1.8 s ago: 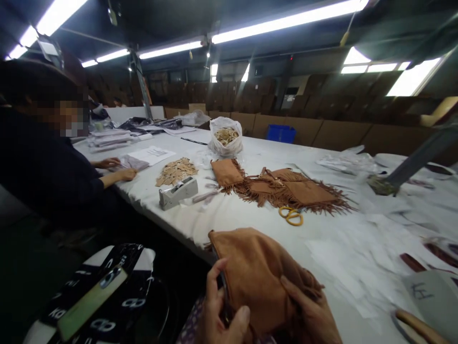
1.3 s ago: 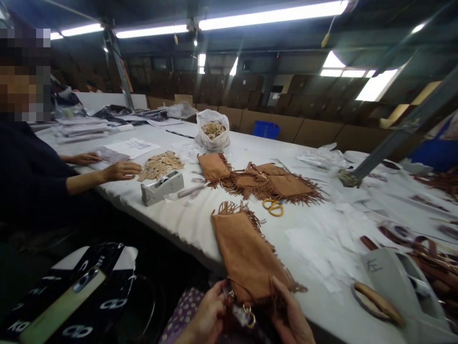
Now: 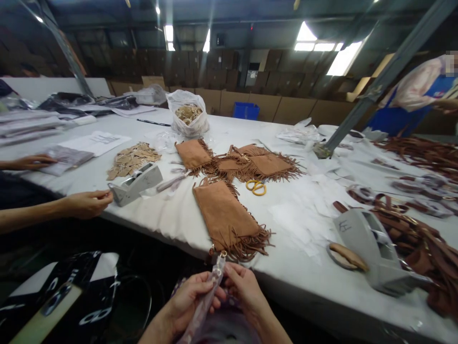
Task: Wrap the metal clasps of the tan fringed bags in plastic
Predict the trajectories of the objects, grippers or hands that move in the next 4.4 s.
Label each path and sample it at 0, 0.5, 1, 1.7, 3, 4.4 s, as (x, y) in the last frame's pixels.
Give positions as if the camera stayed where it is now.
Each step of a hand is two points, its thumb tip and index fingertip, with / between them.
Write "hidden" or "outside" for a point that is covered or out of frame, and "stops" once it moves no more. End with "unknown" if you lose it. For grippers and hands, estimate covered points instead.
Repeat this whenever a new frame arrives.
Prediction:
left hand: (216, 282)/(219, 280) (216, 273)/(217, 275) (216, 275)/(215, 280) (216, 274)/(221, 283) (220, 259)/(215, 262) (226, 248)/(224, 256)
right hand: (222, 269)/(218, 274) (219, 261)/(216, 258) (215, 266)/(213, 272) (213, 253)/(220, 265) (218, 254)/(223, 265) (224, 257)/(225, 269)

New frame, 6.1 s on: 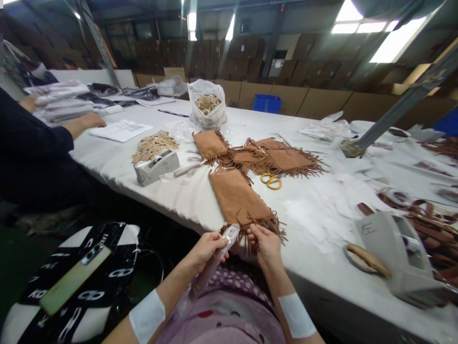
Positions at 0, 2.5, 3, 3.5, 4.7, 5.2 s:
left hand: (231, 238)/(227, 244) (227, 248)/(225, 251) stops

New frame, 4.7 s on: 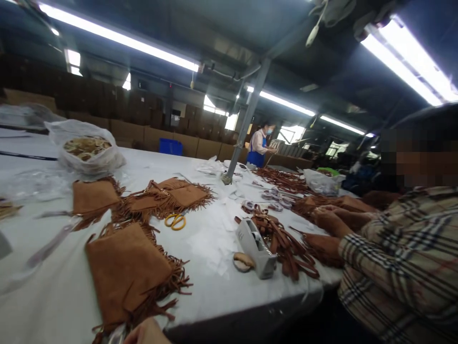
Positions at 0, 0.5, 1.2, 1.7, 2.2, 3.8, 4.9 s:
tan fringed bag with wrapped strap: hidden hidden (131, 266) (130, 266) (133, 258) (132, 260) (140, 250)

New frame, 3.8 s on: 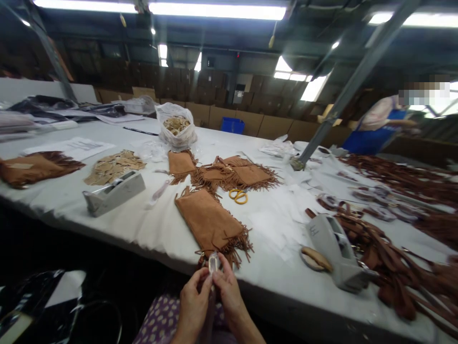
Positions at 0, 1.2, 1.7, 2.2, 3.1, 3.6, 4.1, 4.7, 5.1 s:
tan fringed bag with wrapped strap: (209, 220) (199, 214) stops
right hand: (213, 269)/(218, 253) (304, 225)/(301, 222) (306, 191)/(308, 188) (302, 189)/(306, 188) (305, 198)/(309, 201) (309, 200)/(309, 202) (308, 201)/(307, 201) (307, 197)/(307, 200) (302, 190)/(307, 200)

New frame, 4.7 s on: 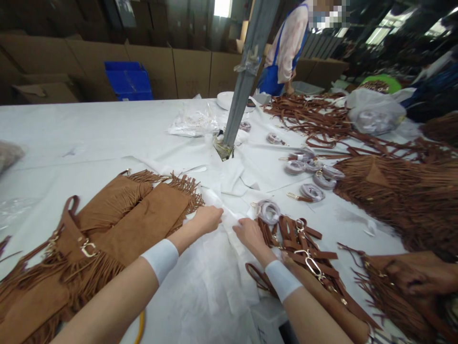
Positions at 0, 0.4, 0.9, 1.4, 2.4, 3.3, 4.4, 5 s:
white wrapping strip: (230, 227) (230, 226) (231, 225) (316, 266) outside outside hidden hidden
left hand: (222, 220)/(220, 219) (237, 256)/(251, 249) (224, 212)/(231, 208) (225, 207)/(226, 199) (61, 325)/(103, 276) outside unknown
right hand: (237, 228)/(238, 228) (228, 218)/(238, 228) (235, 226)/(237, 231) (279, 224)/(282, 236) outside outside unknown

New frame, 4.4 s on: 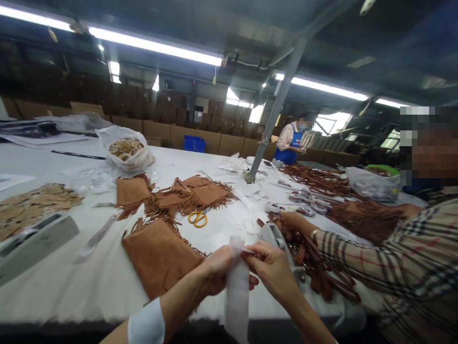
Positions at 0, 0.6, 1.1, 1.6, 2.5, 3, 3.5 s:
white wrapping strip: (238, 289) (209, 336) outside outside outside outside outside
left hand: (251, 250)/(253, 257) (249, 277)/(247, 285) (240, 339)/outside (189, 327)/outside outside outside unknown
right hand: (244, 252)/(241, 256) (236, 272)/(236, 272) (225, 311)/(230, 314) outside outside outside outside

